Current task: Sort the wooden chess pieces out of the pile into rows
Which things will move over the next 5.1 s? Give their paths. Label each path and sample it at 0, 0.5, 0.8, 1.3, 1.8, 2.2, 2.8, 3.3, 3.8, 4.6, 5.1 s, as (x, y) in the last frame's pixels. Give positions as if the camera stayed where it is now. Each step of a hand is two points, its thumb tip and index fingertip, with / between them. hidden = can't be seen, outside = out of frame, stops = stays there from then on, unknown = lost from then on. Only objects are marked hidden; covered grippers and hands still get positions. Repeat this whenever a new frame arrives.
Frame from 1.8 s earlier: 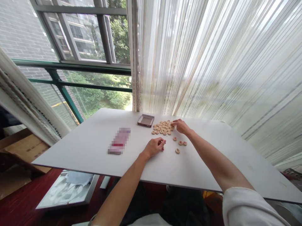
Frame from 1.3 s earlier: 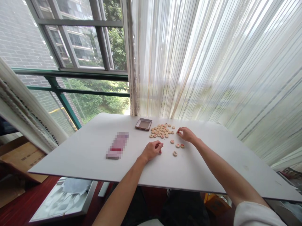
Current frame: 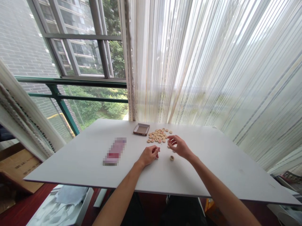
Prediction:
round wooden chess piece: (168, 141) (161, 152) (162, 152) (163, 151) (159, 162) (159, 163) (159, 166) (161, 164) (159, 162) stops
left hand: (160, 148)/(160, 153) (163, 152)/(162, 153) (163, 151)/(163, 151) (163, 153)/(163, 149) (160, 164)/(160, 159) (161, 165)/(160, 160) (161, 168)/(163, 162) (160, 166)/(161, 161) (159, 164)/(160, 160) (160, 163)/(160, 160) (161, 163)/(159, 162)
right hand: (169, 144)/(168, 139) (163, 154)/(161, 150) (164, 154)/(160, 149) (164, 154)/(161, 149) (161, 165)/(159, 158) (162, 165)/(160, 161) (162, 163)/(163, 166) (163, 163)/(161, 162) (162, 165)/(160, 160) (161, 165)/(159, 161) (160, 166)/(158, 162)

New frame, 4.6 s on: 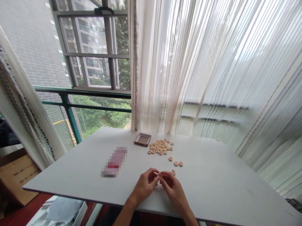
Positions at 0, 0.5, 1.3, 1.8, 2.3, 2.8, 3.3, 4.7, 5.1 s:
right hand: (162, 179)/(160, 174) (161, 180)/(159, 175) (161, 179)/(159, 174) (163, 178)/(160, 173) (162, 177)/(161, 176) (163, 176)/(162, 179) (163, 178)/(162, 174) (162, 181)/(160, 175) (161, 181)/(160, 176)

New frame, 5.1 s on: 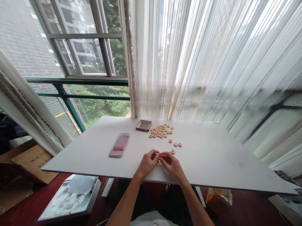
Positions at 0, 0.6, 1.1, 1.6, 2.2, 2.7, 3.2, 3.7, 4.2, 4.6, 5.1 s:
round wooden chess piece: (160, 157) (160, 156) (161, 155) (161, 156) (162, 156) (162, 155) (161, 155) (161, 156) (160, 157) (162, 156) (181, 151)
right hand: (161, 158)/(161, 155) (162, 158)/(161, 154) (163, 157)/(162, 153) (162, 156)/(164, 156) (165, 155)/(163, 155) (164, 157)/(163, 153) (163, 158)/(162, 154) (162, 159)/(161, 154) (161, 158)/(161, 155) (164, 157)/(162, 157) (182, 152)/(181, 151)

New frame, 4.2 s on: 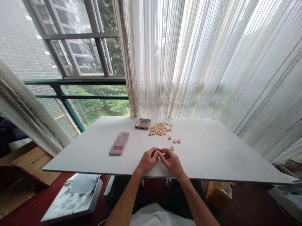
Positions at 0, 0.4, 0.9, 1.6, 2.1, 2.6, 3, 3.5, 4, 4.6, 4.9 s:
round wooden chess piece: (159, 153) (161, 152) (180, 147) (177, 145) stops
right hand: (161, 154)/(160, 151) (163, 153)/(162, 153) (181, 147)/(180, 147) (181, 150)/(177, 145) (181, 150)/(176, 144) (181, 150)/(176, 145) (182, 150)/(177, 145) (182, 150)/(177, 145) (183, 146)/(179, 141) (167, 127)/(162, 123) (169, 129)/(165, 126)

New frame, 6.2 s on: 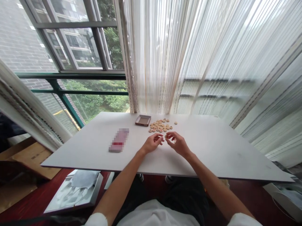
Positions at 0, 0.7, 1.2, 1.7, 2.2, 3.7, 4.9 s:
round wooden chess piece: (166, 137) (161, 139) (160, 139) (159, 139) (163, 136) (163, 137) (164, 138)
round wooden chess piece: (176, 123) (170, 123) (167, 122) hidden hidden hidden hidden
right hand: (167, 139)/(166, 135) (176, 126)/(175, 121) (162, 121)/(164, 118) (161, 122)/(162, 118) (164, 140)/(163, 135) (170, 138)/(167, 134) (166, 140)/(164, 138)

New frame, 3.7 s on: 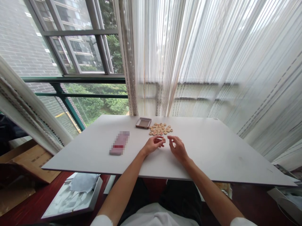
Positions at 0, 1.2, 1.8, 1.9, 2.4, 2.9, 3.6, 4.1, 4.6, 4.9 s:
right hand: (171, 141)/(167, 137) (167, 142)/(165, 140) (167, 142)/(166, 142) (167, 143)/(167, 142) (168, 142)/(167, 143) (169, 142)/(166, 141) (166, 144)/(165, 141) (165, 146)/(163, 143) (166, 144)/(165, 140) (165, 145)/(163, 142)

